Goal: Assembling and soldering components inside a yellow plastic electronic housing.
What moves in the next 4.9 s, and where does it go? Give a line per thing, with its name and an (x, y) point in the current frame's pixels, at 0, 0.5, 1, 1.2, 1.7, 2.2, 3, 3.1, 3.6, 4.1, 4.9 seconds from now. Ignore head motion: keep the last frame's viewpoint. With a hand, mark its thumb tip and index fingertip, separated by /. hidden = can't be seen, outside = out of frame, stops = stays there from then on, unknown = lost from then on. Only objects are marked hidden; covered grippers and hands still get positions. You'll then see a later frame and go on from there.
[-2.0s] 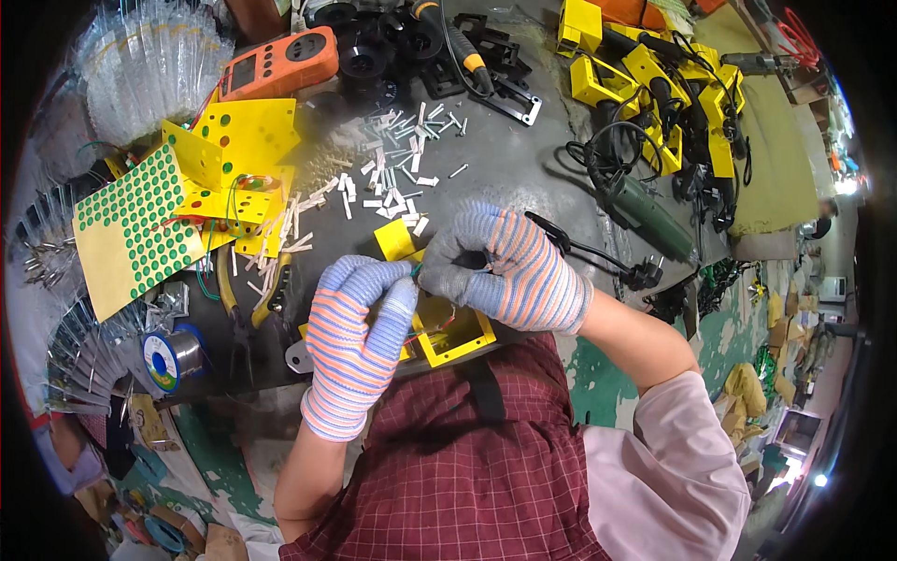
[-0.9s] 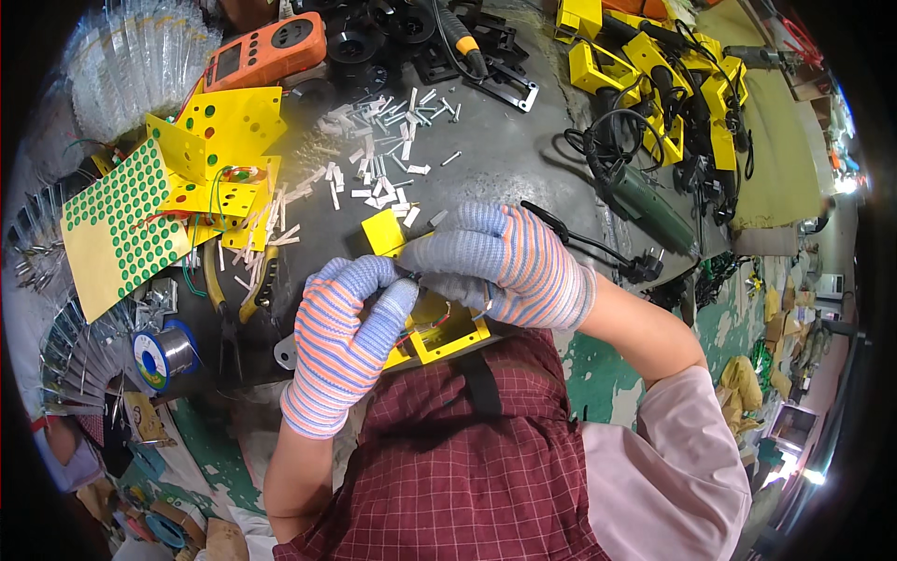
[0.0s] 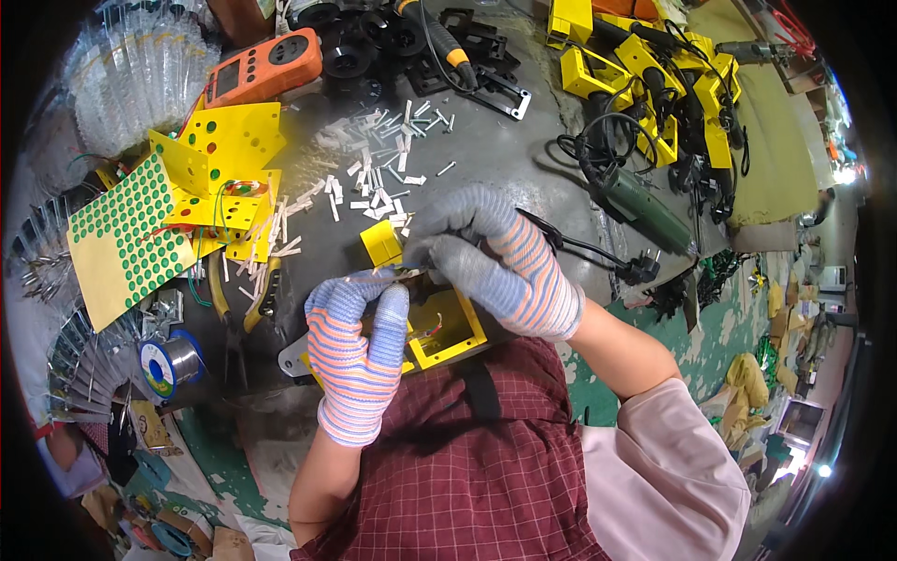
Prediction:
yellow housing with wires and black handle: (432, 309) (430, 308) (432, 306) (432, 311) (430, 322) (432, 330) (433, 323) (437, 334) (431, 321) (432, 318) (436, 332)
right hand: (433, 257)/(416, 230) (447, 264)/(433, 253) (433, 281)/(437, 285) (429, 286)/(432, 290) (427, 292)/(423, 289) (429, 292)/(428, 270) (430, 293)/(414, 260) (430, 283)/(420, 247) (442, 285)/(418, 265) (433, 281)/(413, 245) (412, 287)/(408, 259)

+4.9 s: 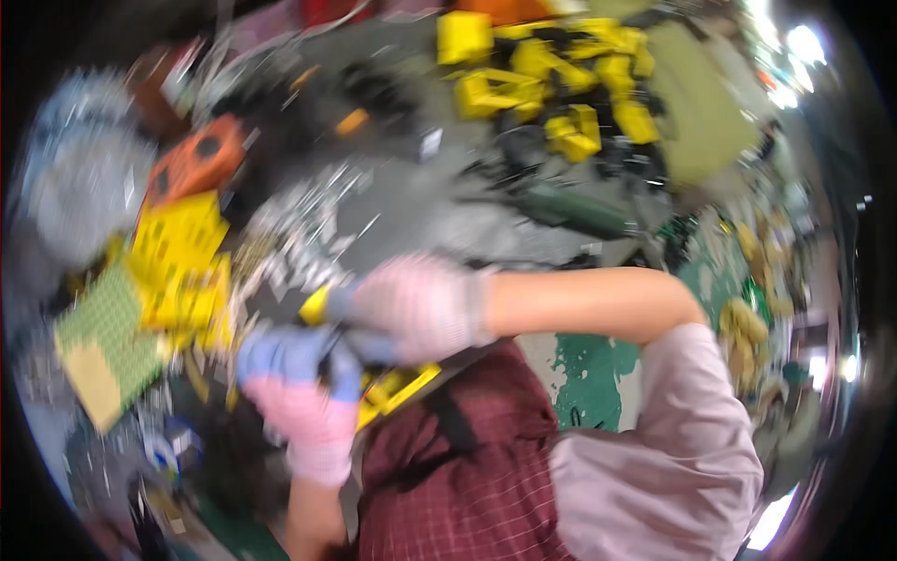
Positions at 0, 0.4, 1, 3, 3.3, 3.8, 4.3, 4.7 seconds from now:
yellow housing with wires and black handle: (390, 379) (389, 365) (382, 353) (377, 367) (367, 364) (354, 384) (347, 402) (334, 383)
left hand: (336, 343)/(327, 338) (318, 338)/(305, 330) (330, 335)/(320, 336) (316, 348)/(306, 340) (310, 377)/(291, 373) (270, 400)/(247, 385) (309, 402)/(300, 400) (306, 399)/(296, 396)
right hand: (357, 346)/(349, 320) (318, 338)/(322, 312) (372, 304)/(367, 304) (370, 344)/(354, 308) (362, 320)/(346, 297) (346, 370)/(342, 350) (342, 388)/(327, 371) (346, 395)/(323, 381)

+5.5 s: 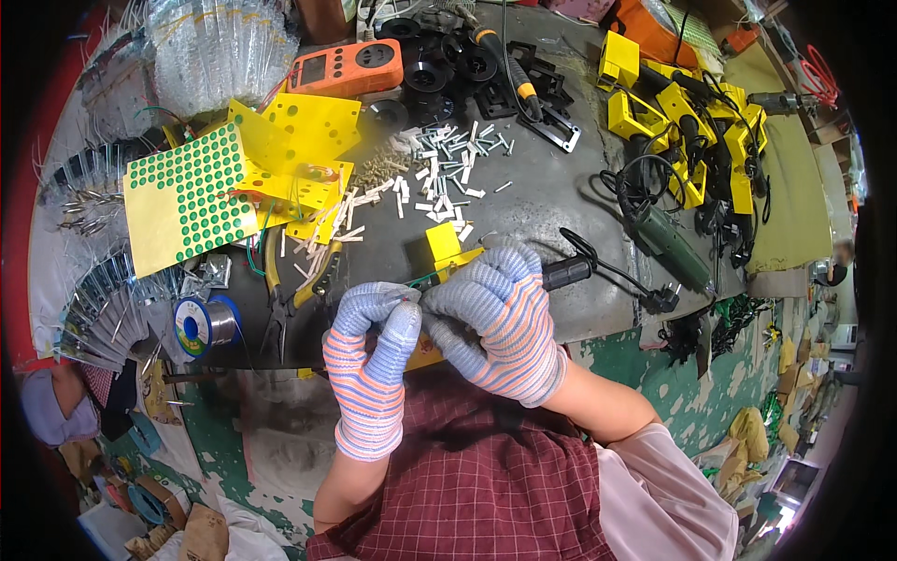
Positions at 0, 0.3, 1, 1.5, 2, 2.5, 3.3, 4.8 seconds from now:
yellow housing with wires and black handle: (440, 311) (440, 314) (474, 305) (470, 320) (470, 325) (473, 318) (475, 308) (474, 301)
left hand: (411, 312)/(401, 309) (416, 309)/(404, 302) (430, 296)/(435, 292) (444, 302)/(446, 294) (446, 304)/(432, 296) (441, 303)/(426, 296) (445, 296)/(428, 290) (437, 304)/(427, 290)
right hand: (438, 322)/(438, 305) (439, 324)/(440, 300) (562, 354)/(536, 326) (477, 285)/(460, 271) (474, 291)/(468, 266) (463, 277)/(479, 276) (478, 272)/(468, 250) (422, 189)/(408, 169)

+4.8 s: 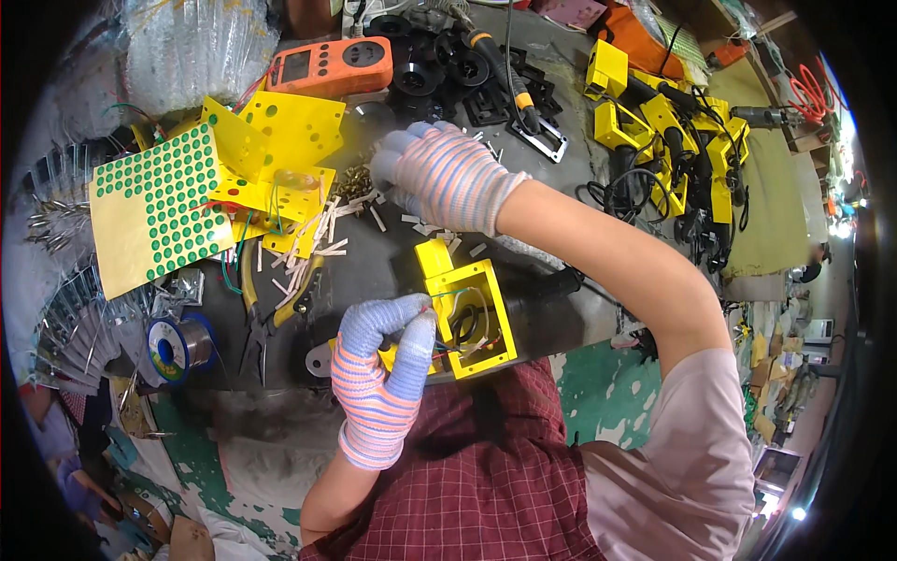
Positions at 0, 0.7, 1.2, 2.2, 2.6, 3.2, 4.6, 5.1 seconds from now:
strand of solder wire: hidden hidden hidden hidden hidden hidden (235, 382) (396, 499)
small white insulating sleeve: hidden (453, 290) (449, 296) (436, 311) (431, 317) (418, 320) (412, 332) (412, 332)
left hand: (427, 323)/(416, 309) (432, 312)/(419, 303) (432, 311)/(422, 303) (449, 330)/(405, 320) (440, 323)/(408, 300) (422, 327)/(402, 319) (264, 432)/(281, 422) (285, 512)/(326, 509)
right hand: (404, 198)/(389, 177) (473, 290)/(465, 271) (471, 293)/(464, 275) (457, 325)/(434, 313) (451, 310)/(444, 289) (487, 282)/(463, 237) (505, 373)/(512, 342) (463, 488)/(439, 480)

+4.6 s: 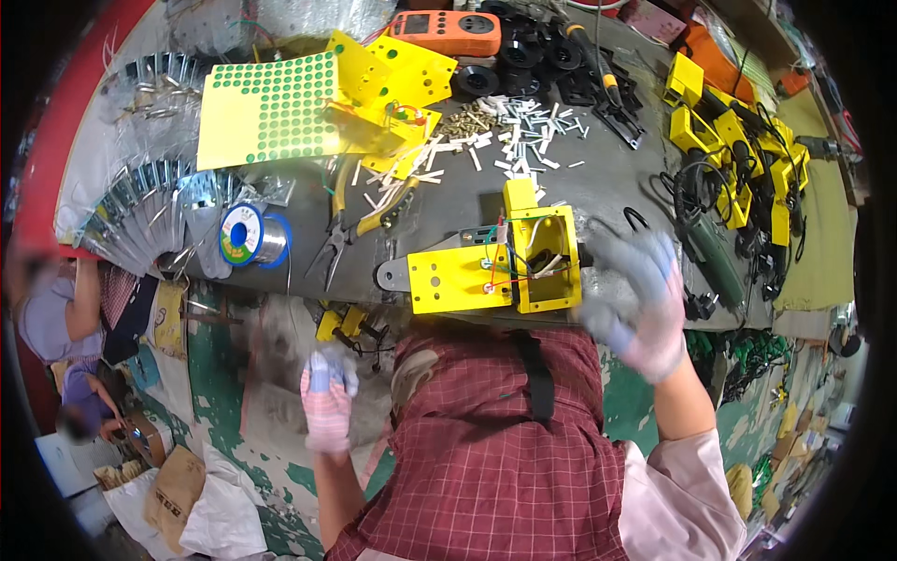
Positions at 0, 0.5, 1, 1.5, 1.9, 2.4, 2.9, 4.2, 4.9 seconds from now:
black and orange soldering iron: (608, 81) (608, 81) (608, 81) (608, 81) (591, 69) (756, 287) (736, 277) (733, 278) (765, 261)
strand of solder wire: (292, 302) (430, 432) (471, 432) (537, 352) (531, 341) (552, 313) (561, 291) (564, 287) (468, 287)
left hand: (305, 357)/(325, 352) (305, 419)/(352, 424) (338, 389)/(327, 363) (507, 364)/(508, 353) (493, 353)/(494, 342) (530, 340)/(524, 329) (540, 322)/(543, 316) (546, 318)/(547, 312) (459, 318)/(440, 319)
right hand: (579, 309)/(590, 277) (502, 438)/(480, 426) (588, 424)/(578, 413) (620, 316)/(621, 299) (595, 77)/(579, 30) (808, 345)/(802, 324) (788, 297)/(788, 270) (735, 300)/(767, 258) (817, 273)/(803, 238)

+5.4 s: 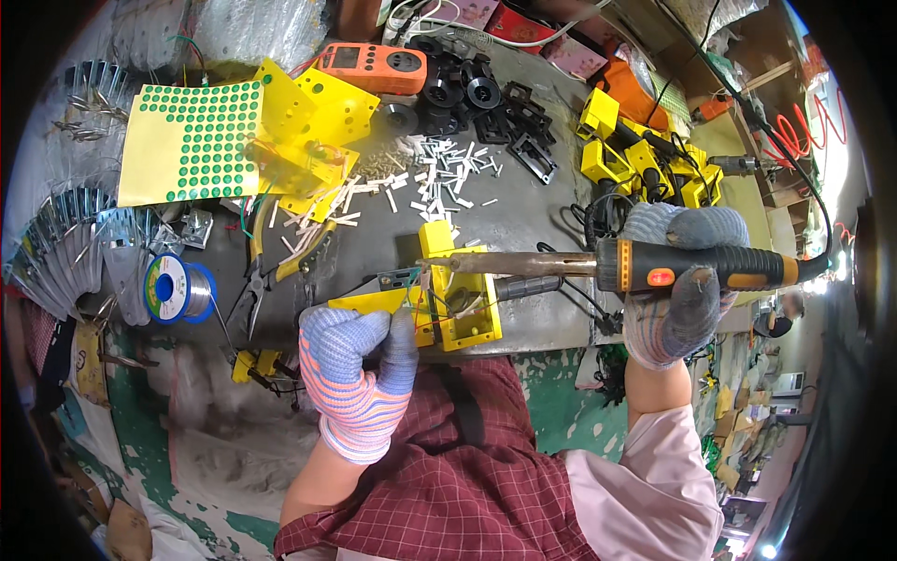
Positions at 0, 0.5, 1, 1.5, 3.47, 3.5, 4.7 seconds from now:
black and orange soldering iron: (638, 265) (635, 264) (631, 261) (631, 255) (588, 169) stops
strand of solder wire: (411, 290) (413, 278) (411, 277) (411, 274) (233, 289) stops
left hand: (394, 314)/(381, 327) (404, 310)/(388, 315) (404, 304)/(389, 311) (404, 303)/(389, 305) (439, 281)/(431, 265) stops
right hand: (672, 279)/(688, 209) (664, 277)/(687, 207) (662, 274)/(683, 206) (661, 272)/(681, 206) (637, 248)/(673, 165) stops

